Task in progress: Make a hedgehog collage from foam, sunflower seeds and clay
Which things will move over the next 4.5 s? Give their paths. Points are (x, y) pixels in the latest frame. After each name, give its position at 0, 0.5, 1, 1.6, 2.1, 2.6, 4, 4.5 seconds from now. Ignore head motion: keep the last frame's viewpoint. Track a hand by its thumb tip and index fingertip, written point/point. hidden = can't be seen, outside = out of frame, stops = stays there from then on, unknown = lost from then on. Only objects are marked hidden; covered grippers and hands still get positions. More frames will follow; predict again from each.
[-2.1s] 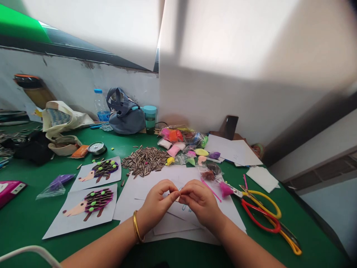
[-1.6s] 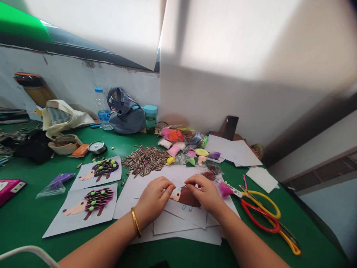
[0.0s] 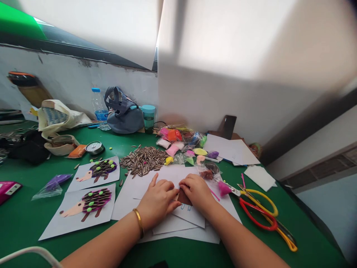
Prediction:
left hand: (178, 203)/(178, 197) (180, 205)/(180, 193) (181, 207)/(182, 190) (183, 207)/(181, 189) (177, 202)/(179, 188) (177, 207)/(179, 185) stops
right hand: (182, 185)/(179, 186) (188, 185)/(180, 183) (192, 188)/(181, 184) (193, 190)/(182, 187) (192, 191)/(181, 188) (191, 192)/(182, 191) (186, 198)/(182, 198) (186, 197)/(181, 198)

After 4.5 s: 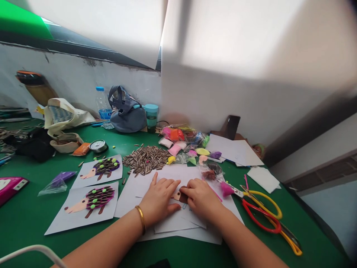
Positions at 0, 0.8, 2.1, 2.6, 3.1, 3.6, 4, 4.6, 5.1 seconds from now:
right hand: (189, 196)/(183, 197) (187, 195)/(182, 194) (189, 195)/(182, 195) (187, 194)/(180, 193) (197, 186)/(193, 186) (197, 184)/(192, 185) stops

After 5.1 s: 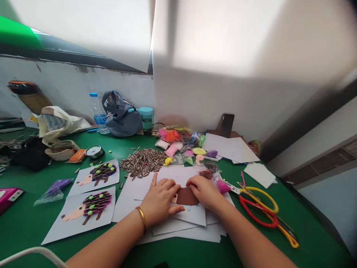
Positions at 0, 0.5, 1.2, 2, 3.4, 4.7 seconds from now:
right hand: (193, 186)/(187, 187) (194, 189)/(184, 187) (195, 191)/(183, 187) (194, 193)/(183, 188) (192, 193)/(181, 190) (196, 185)/(195, 190)

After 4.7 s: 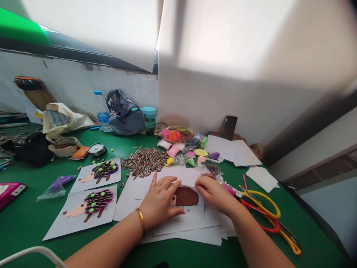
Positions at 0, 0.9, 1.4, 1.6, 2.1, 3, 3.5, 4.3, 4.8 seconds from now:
white card with brown clay hedgehog: (182, 203) (177, 213) (177, 208) (177, 200) (173, 207) stops
plastic bag of peach clay: (201, 160) (201, 160) (201, 160) (201, 160) (201, 160) (201, 160) (201, 160) (199, 164) (181, 188)
left hand: (184, 211)/(182, 183) (180, 194)/(177, 200) (175, 189)/(171, 197) (168, 180)/(169, 178) (185, 215)/(192, 201) (174, 190)/(178, 185) (173, 215)/(178, 184) (171, 185)/(172, 180) (174, 186)/(172, 188)
right hand: (198, 186)/(197, 191) (184, 191)/(183, 196) (188, 186)/(191, 194) (189, 185)/(189, 184) (208, 175)/(208, 170) (214, 169)/(211, 172) (219, 163)/(212, 158) (203, 164)/(201, 155) (182, 194)/(182, 182)

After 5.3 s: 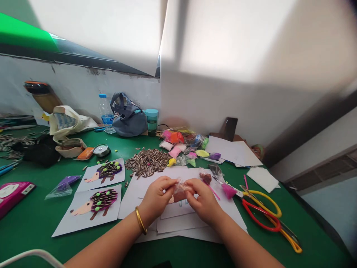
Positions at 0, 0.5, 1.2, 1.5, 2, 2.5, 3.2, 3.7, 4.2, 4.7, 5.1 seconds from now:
plastic bag of peach clay: (181, 188) (181, 190) (180, 191) (184, 188) (203, 165) hidden hidden (208, 170) stops
plastic bag of pale yellow clay: (202, 153) (202, 153) (202, 153) (202, 153) (202, 153) (199, 154) (195, 155) (182, 183) (178, 189) stops
left hand: (175, 186)/(181, 182) (177, 190)/(181, 188) (179, 192)/(180, 192) (177, 190)/(183, 187) (170, 181)/(173, 180) (170, 182)/(174, 182) (170, 181)/(174, 180) (175, 187)/(176, 182) (176, 191)/(174, 198) (177, 192)/(176, 194) (176, 188)/(175, 194)
right hand: (188, 192)/(184, 187) (187, 192)/(182, 188) (180, 197)/(176, 183) (190, 184)/(183, 184) (201, 164)/(198, 160) (196, 153)/(193, 150) (200, 158)/(197, 154) (186, 188)/(182, 185) (185, 194)/(178, 193) stops

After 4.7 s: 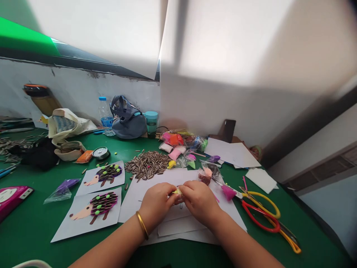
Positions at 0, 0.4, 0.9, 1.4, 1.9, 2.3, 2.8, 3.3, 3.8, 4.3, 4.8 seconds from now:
plastic bag of pale yellow clay: (177, 192) (178, 191) (178, 188) (185, 191) (185, 194) (189, 190) (195, 181) (186, 171) (190, 173) stops
small pale yellow clay piece: hidden hidden hidden hidden hidden hidden hidden hidden (176, 195) (190, 181) (185, 188)
left hand: (178, 194)/(177, 196) (177, 190)/(175, 196) (175, 190)/(178, 183) (177, 190)/(179, 191) (180, 195)/(186, 195) (177, 194)/(187, 191) (174, 184)/(175, 182) (178, 187)/(175, 192) (179, 188)/(176, 201) (183, 202)/(177, 185) (181, 210)/(181, 184)
right hand: (184, 194)/(180, 195) (186, 195)/(179, 195) (184, 192)/(182, 196) (181, 192)/(179, 184) (181, 194)/(177, 187) (182, 192)/(179, 183) (190, 181)/(187, 179) (194, 178)/(183, 166) (178, 201)/(175, 189) (192, 183)/(190, 185) (188, 187)/(186, 193)

